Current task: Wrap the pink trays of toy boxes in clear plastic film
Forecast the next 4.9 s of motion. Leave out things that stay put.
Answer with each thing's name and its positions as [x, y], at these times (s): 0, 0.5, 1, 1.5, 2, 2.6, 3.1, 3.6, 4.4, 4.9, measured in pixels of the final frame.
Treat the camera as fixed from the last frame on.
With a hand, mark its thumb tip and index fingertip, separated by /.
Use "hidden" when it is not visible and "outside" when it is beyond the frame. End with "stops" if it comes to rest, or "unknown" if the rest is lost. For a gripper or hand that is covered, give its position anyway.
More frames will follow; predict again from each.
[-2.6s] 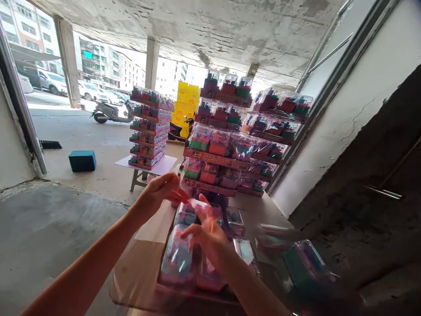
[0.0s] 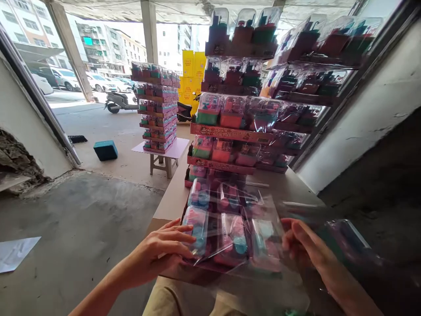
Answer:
clear plastic film sheet: [238, 237] [241, 245] [237, 235] [237, 233] [236, 229] [234, 228] [234, 231] [232, 232] [231, 232] [231, 227]
left hand: [182, 258]/[194, 263] [175, 247]/[189, 247] [228, 213]/[233, 194] [227, 213]/[231, 194] [248, 212]/[252, 192] [247, 230]/[252, 209] [224, 224]/[227, 198] [187, 257]/[183, 266] [180, 264]/[181, 263] [197, 171]/[194, 182]
right hand: [287, 223]/[280, 225] [282, 246]/[281, 230] [272, 230]/[272, 217] [285, 262]/[290, 257] [282, 274]/[281, 281] [300, 269]/[282, 271] [281, 273]/[282, 282] [279, 277]/[278, 277] [272, 280]/[273, 283] [279, 276]/[273, 281]

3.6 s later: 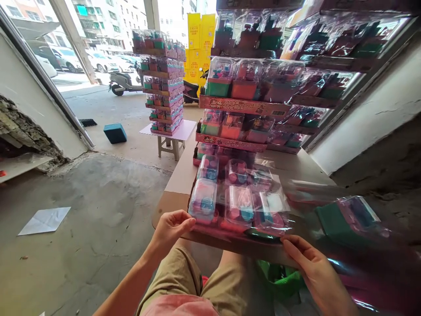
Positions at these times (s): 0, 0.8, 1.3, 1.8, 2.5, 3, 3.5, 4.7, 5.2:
left hand: [198, 219]/[194, 228] [191, 226]/[191, 227] [205, 147]/[203, 159] [212, 152]/[208, 154] [207, 153]/[204, 155] [209, 146]/[210, 151] [204, 148]/[203, 155] [194, 235]/[195, 239] [194, 229]/[195, 228]
right hand: [282, 240]/[281, 241] [275, 243]/[275, 246] [282, 240]/[275, 245] [275, 244]/[275, 250] [278, 247]/[276, 246] [277, 243]/[275, 248] [278, 244]/[276, 250] [273, 250]/[271, 252] [274, 248]/[275, 250]

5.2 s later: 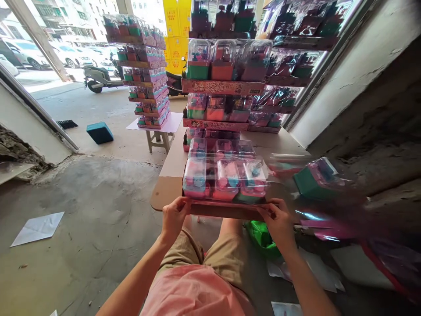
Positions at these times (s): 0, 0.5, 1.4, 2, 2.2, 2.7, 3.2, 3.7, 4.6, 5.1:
right hand: [258, 206]/[260, 210] [258, 206]/[258, 209] [258, 207]/[257, 209] [257, 207]/[256, 209] [257, 207]/[256, 209] [256, 207]/[256, 209] [256, 208]/[256, 209] [255, 207]/[259, 209] [253, 204]/[256, 204] [216, 223]/[210, 209]

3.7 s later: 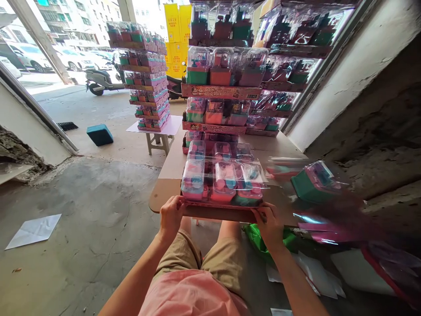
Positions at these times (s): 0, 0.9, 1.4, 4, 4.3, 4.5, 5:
left hand: [185, 201]/[186, 201] [191, 200]/[185, 201] [185, 199]/[185, 203] [172, 166]/[186, 165] [189, 194]/[188, 191] [191, 198]/[187, 207] [186, 201]/[185, 206]
right hand: [253, 209]/[257, 211] [251, 206]/[254, 206] [214, 225]/[208, 211] unknown

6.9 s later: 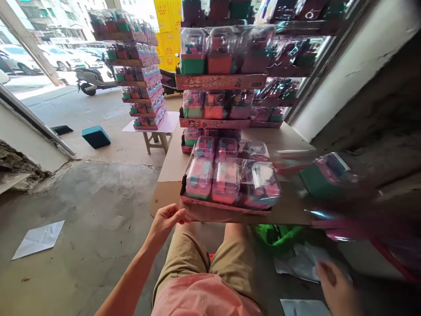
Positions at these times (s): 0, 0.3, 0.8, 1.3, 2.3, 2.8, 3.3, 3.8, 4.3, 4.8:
left hand: [189, 210]/[184, 221] [189, 211]/[182, 220] [188, 212]/[178, 220] [190, 210]/[187, 215] [188, 212]/[186, 221] [189, 206]/[189, 212] [189, 202]/[190, 207] [190, 200]/[187, 207] [188, 199]/[183, 204] [186, 200]/[188, 202]
right hand: [313, 254]/[315, 259] [266, 212]/[266, 209] [273, 216]/[264, 217] [267, 222]/[266, 225] [270, 229]/[271, 234] [266, 225]/[266, 227] [261, 216]/[264, 221] [259, 213]/[262, 220] [261, 213]/[265, 221] [266, 219]/[263, 210]

